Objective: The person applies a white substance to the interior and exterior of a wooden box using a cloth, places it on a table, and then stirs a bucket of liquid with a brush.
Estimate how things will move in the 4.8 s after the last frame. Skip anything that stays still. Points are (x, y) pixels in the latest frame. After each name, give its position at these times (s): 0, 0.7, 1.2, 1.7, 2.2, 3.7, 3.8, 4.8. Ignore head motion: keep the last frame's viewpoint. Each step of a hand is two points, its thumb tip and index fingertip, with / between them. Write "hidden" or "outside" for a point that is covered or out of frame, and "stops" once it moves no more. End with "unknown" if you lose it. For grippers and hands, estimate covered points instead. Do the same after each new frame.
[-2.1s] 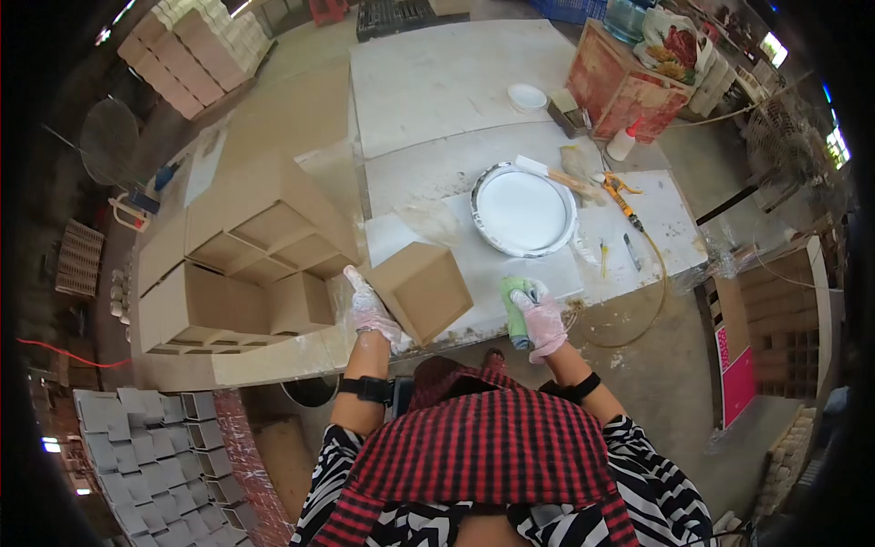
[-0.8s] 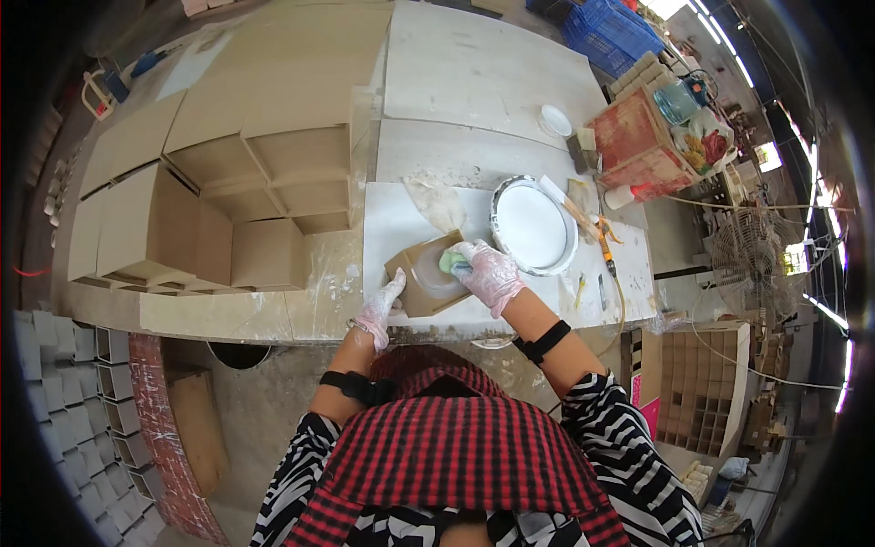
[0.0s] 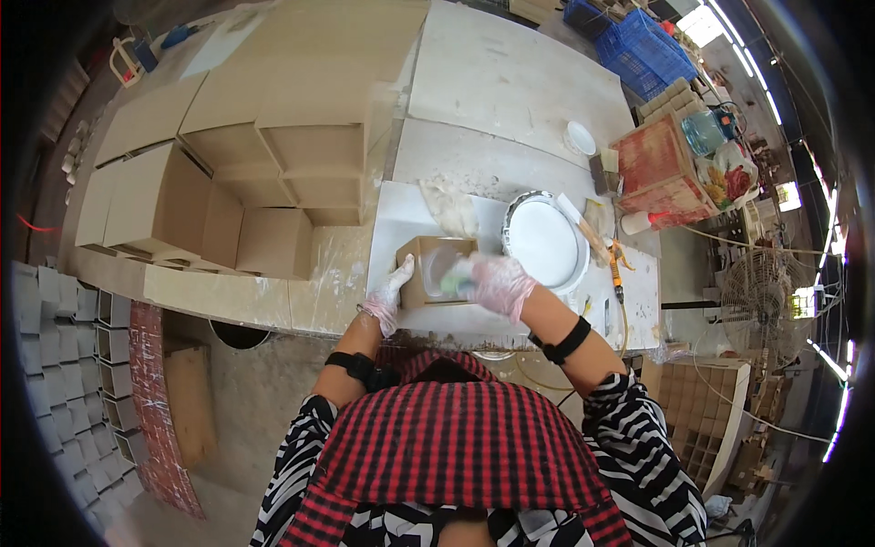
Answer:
green cloth: (457, 279) (435, 299) (492, 308) (427, 225) (471, 234) (465, 295) (456, 292) (439, 242)
left hand: (412, 260)/(417, 257) (410, 254)/(417, 258) (413, 250)/(421, 251) (411, 243)/(412, 239) (422, 238)/(422, 232) (408, 244)/(404, 242) (406, 245)/(404, 242) (411, 263)/(400, 250)
right hand: (457, 293)/(449, 280) (446, 313)/(431, 306) (492, 319)/(479, 310) (431, 232)/(424, 225) (470, 240)/(470, 224) (463, 315)/(459, 297) (459, 311)/(455, 293) (437, 245)/(447, 244)

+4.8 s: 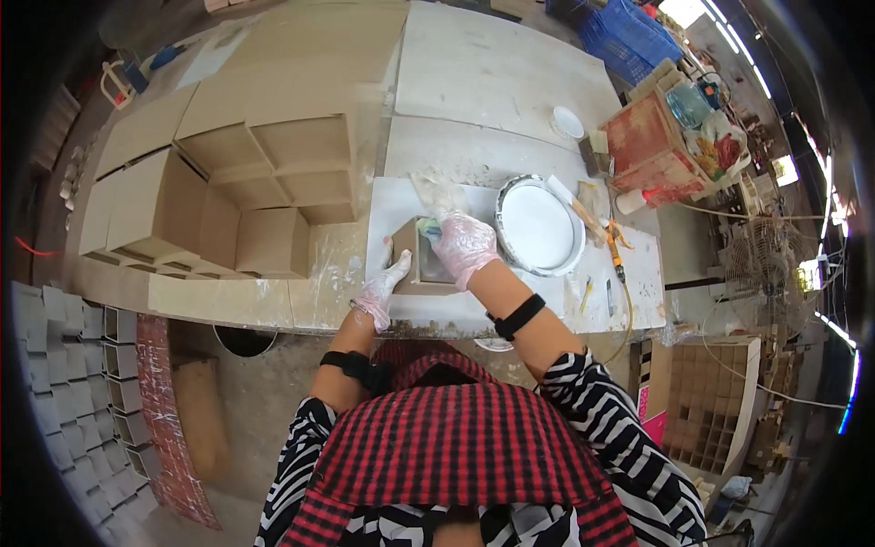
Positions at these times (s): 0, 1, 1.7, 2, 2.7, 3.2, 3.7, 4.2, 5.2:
small wooden box: (424, 257) (427, 266) (438, 262) (430, 259) (446, 262) (433, 265) (434, 262) (446, 275) (446, 281)
green cloth: (431, 230) (535, 249) (528, 253) (447, 228) (483, 250) (449, 239) (454, 279) (479, 305) (482, 274)
left hand: (406, 255)/(395, 244) (395, 269)/(382, 251) (419, 271)/(390, 244) (418, 267)/(392, 240) (424, 265)/(400, 233) (412, 272)/(393, 244) (412, 270)/(400, 245) (416, 245)/(416, 255) (423, 248)/(416, 267)
right hand: (429, 233)/(440, 231) (531, 242)/(539, 239) (525, 237)/(514, 242) (441, 229)/(450, 230) (477, 246)/(488, 248) (446, 251)/(445, 244) (443, 272)/(442, 267) (465, 306)/(468, 301) (485, 278)/(487, 269)

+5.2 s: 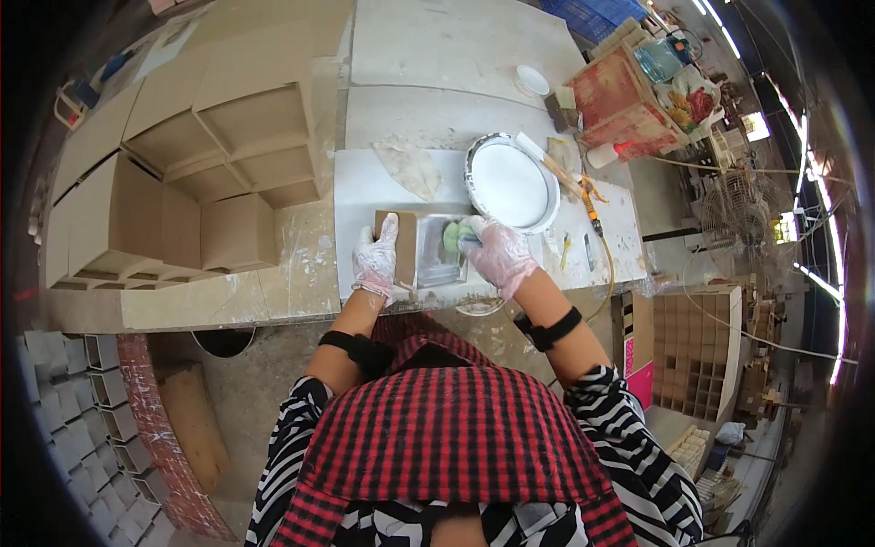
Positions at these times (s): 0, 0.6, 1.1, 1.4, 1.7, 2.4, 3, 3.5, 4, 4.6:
small wooden box: (421, 250) (429, 253) (421, 251) (408, 250) (410, 252) (420, 249) (415, 241) (404, 251) (410, 243) (403, 239)
green cloth: (458, 239) (469, 289) (449, 264) (410, 300) (401, 287) (415, 295) (400, 267) (377, 214) (411, 201) (445, 259)
left hand: (394, 218)/(389, 239) (403, 215)/(395, 236) (376, 220)/(383, 237) (361, 230)/(377, 235) (366, 235)/(382, 240) (372, 235)/(388, 239) (369, 230)/(386, 234) (366, 231)/(384, 235) (360, 233)/(378, 238) (354, 222)/(374, 230)
right hand: (462, 243)/(463, 233) (467, 283)/(470, 273) (441, 258)/(442, 252) (400, 288)/(401, 276) (396, 267)/(407, 254) (405, 273)/(413, 262) (402, 270)/(397, 256) (383, 214)/(377, 202) (419, 205)/(411, 194) (443, 267)/(443, 253)

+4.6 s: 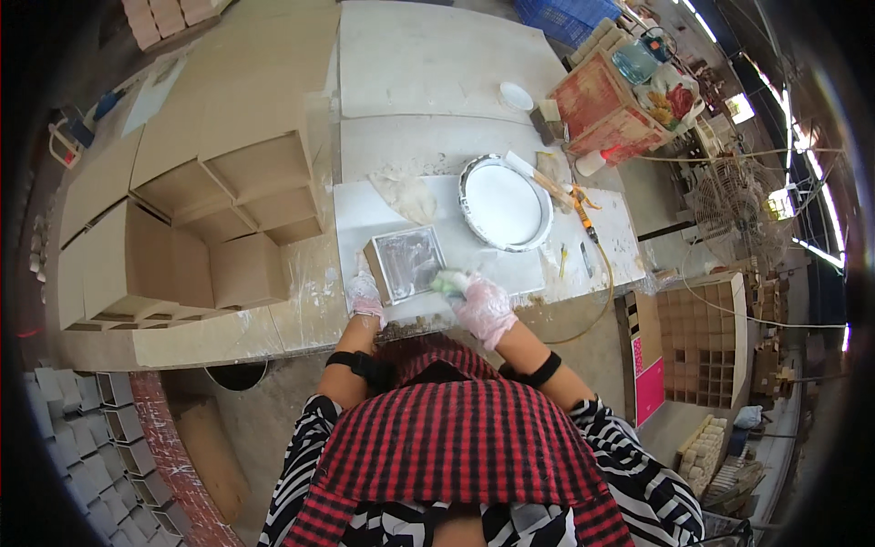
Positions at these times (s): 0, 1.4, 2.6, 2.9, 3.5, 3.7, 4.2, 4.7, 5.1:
green cloth: (448, 283) (468, 244) (403, 305) (428, 295) (395, 280) (390, 251) (378, 235) (416, 228) (496, 247)
left hand: (358, 252)/(378, 258) (407, 294)/(409, 279) (413, 300)/(383, 252) (414, 303)/(384, 252) (445, 341)/(458, 311) (441, 326)/(446, 294) (444, 317)/(444, 292) (434, 306)/(437, 291) (437, 306)/(437, 290)
right hand: (447, 290)/(446, 277) (463, 240)/(460, 223) (418, 313)/(404, 304) (436, 307)/(422, 296) (411, 286)/(399, 292) (389, 256)/(380, 258) (387, 237)/(377, 240) (429, 229)/(416, 225) (492, 243)/(483, 228)

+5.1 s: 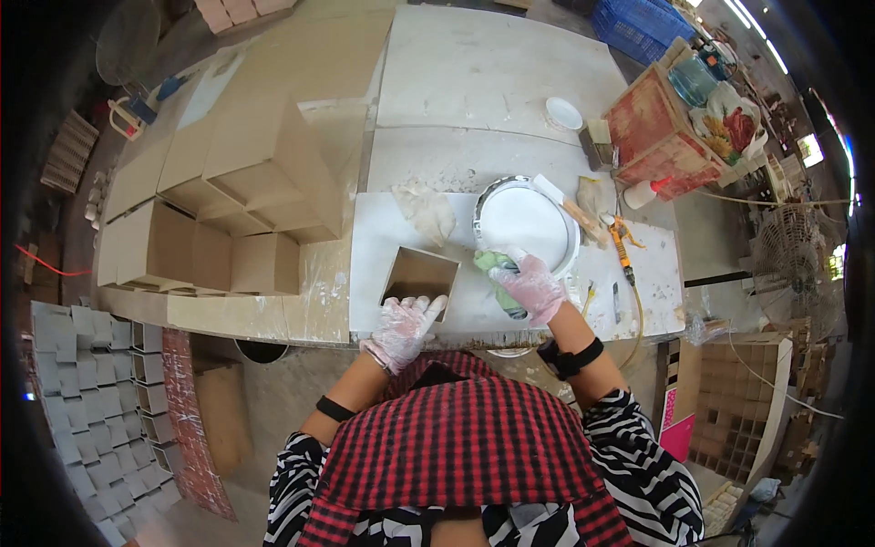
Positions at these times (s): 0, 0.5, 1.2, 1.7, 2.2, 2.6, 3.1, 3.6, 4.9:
small wooden box: (420, 283) (408, 265) (404, 265) (412, 267) (410, 265) (413, 266) (410, 269) (409, 262) (397, 250)
green cloth: (499, 278) (503, 265) (377, 301) (442, 254) (411, 292) (414, 289) (407, 231) (382, 300) (484, 252)
left hand: (432, 327)/(434, 312) (403, 303)/(400, 290) (404, 299)/(402, 285) (415, 307)/(413, 295) (408, 309)/(409, 297) (402, 302)/(406, 302) (403, 309)/(404, 304) (405, 304)/(403, 291) (399, 252)/(411, 228)
right hand: (494, 273)/(490, 256) (501, 261)/(500, 240) (389, 307)/(383, 295) (443, 271)/(429, 259) (412, 299)/(404, 294) (425, 294)/(414, 290) (417, 242)/(397, 233) (402, 305)/(387, 299) (481, 237)/(481, 216)

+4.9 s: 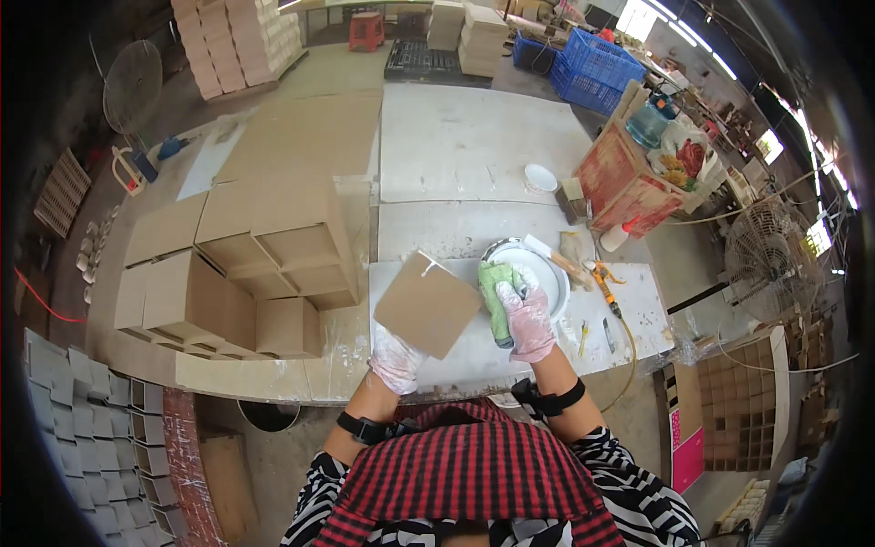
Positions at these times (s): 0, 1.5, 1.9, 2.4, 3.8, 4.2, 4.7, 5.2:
small wooden box: (427, 304) (422, 320) (413, 326) (408, 326) (395, 296) (395, 288) (401, 286) (398, 296)
green cloth: (499, 298) (421, 270) (377, 320) (413, 332) (441, 265) (438, 270) (396, 332) (439, 300)
left hand: (430, 304)/(436, 285) (388, 291)/(417, 285) (396, 299)/(420, 292) (414, 320)/(432, 304) (350, 278)/(389, 258) (345, 277)/(388, 259) (365, 281)/(397, 267) (376, 271)/(407, 264)
right hand: (495, 286)/(493, 269) (431, 309)/(400, 299) (398, 333)/(373, 328) (428, 343)/(411, 328) (438, 279)/(441, 253) (432, 292)/(423, 266) (410, 343)/(392, 330) (437, 313)/(431, 295)

